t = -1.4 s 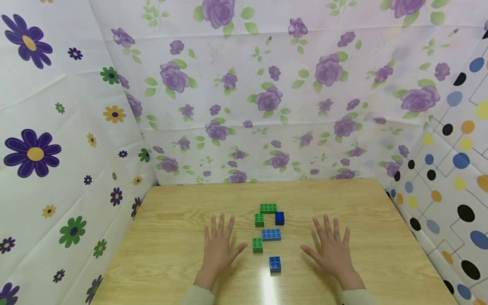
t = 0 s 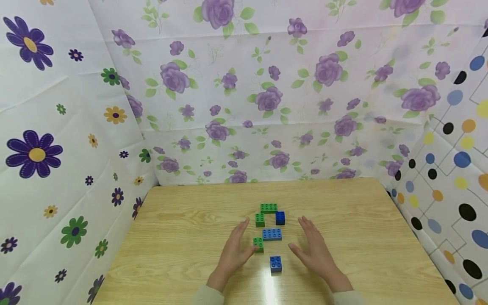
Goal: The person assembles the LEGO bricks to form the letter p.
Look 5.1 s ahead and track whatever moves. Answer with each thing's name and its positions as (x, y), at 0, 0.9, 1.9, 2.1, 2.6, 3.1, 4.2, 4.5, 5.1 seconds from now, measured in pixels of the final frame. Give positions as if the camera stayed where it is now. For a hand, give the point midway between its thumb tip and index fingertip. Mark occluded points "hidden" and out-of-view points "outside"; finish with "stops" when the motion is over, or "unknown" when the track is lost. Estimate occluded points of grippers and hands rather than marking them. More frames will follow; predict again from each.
blue square brick: (276, 263) (276, 263) (276, 263) (276, 263) (276, 263) (277, 256) (273, 250) stops
left hand: (251, 231) (254, 235) (254, 239) (254, 239) (254, 241) (254, 240) (253, 240) (253, 239) (254, 235)
right hand: (290, 229) (276, 242) (271, 257) (272, 258) (272, 258) (272, 251) (269, 245) stops

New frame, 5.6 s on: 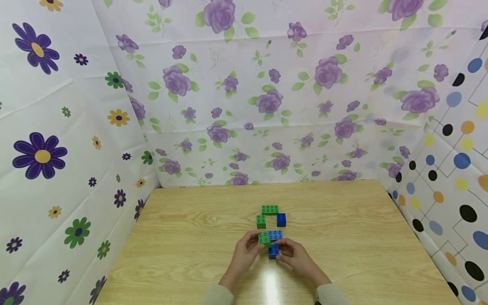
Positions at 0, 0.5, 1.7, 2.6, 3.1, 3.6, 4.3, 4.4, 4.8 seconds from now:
green square brick: (264, 239) (269, 243) (272, 245) stops
left hand: (260, 236) (265, 240) (268, 242) stops
right hand: (272, 246) (272, 246) (271, 246) (272, 246) (272, 246) (273, 246) (280, 231) (279, 231) (275, 230)

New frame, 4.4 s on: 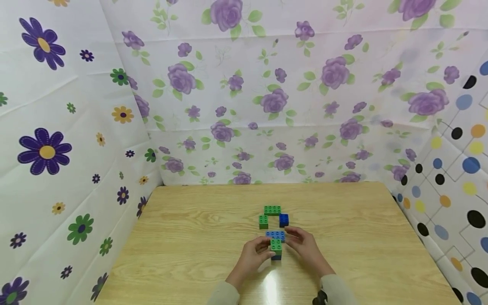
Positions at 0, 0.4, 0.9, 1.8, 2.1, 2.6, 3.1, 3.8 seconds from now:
long light blue brick: (275, 236) (275, 236) (275, 236) (279, 234) (283, 233) (288, 231) (287, 235) (283, 242)

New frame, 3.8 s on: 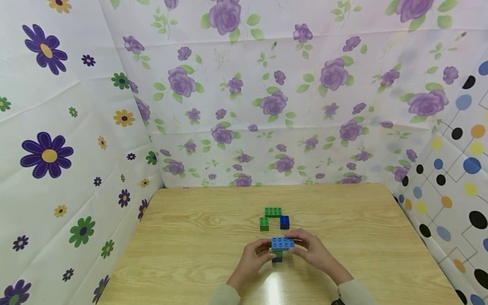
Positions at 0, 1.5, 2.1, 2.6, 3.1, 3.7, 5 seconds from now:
right hand: (283, 239) (276, 240) (275, 240) (274, 240) (274, 241) (273, 241) (272, 216)

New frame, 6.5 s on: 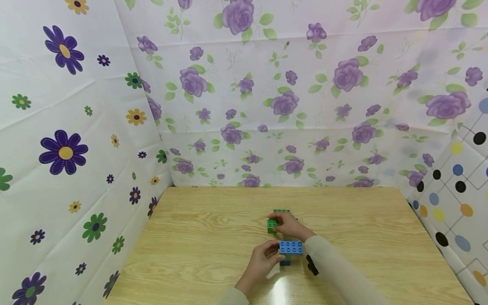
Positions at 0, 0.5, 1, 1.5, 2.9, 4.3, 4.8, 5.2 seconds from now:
green square brick: (272, 226) (272, 226) (273, 222) (280, 220) (287, 237) (286, 243) stops
right hand: (267, 221) (268, 220) (269, 216) (276, 214) (284, 230) (282, 238) stops

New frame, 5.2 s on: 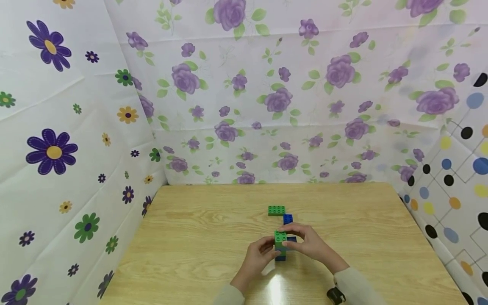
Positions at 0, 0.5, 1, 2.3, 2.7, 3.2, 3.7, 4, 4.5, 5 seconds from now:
dark blue square brick: (287, 219) (287, 219) (287, 219) (287, 219) (288, 222) (287, 222) (288, 221) (290, 221) (295, 226) (298, 230)
right hand: (277, 234) (276, 234) (280, 228) (286, 214) (284, 216) (284, 216) (285, 216) (287, 216) (291, 219) (295, 223)

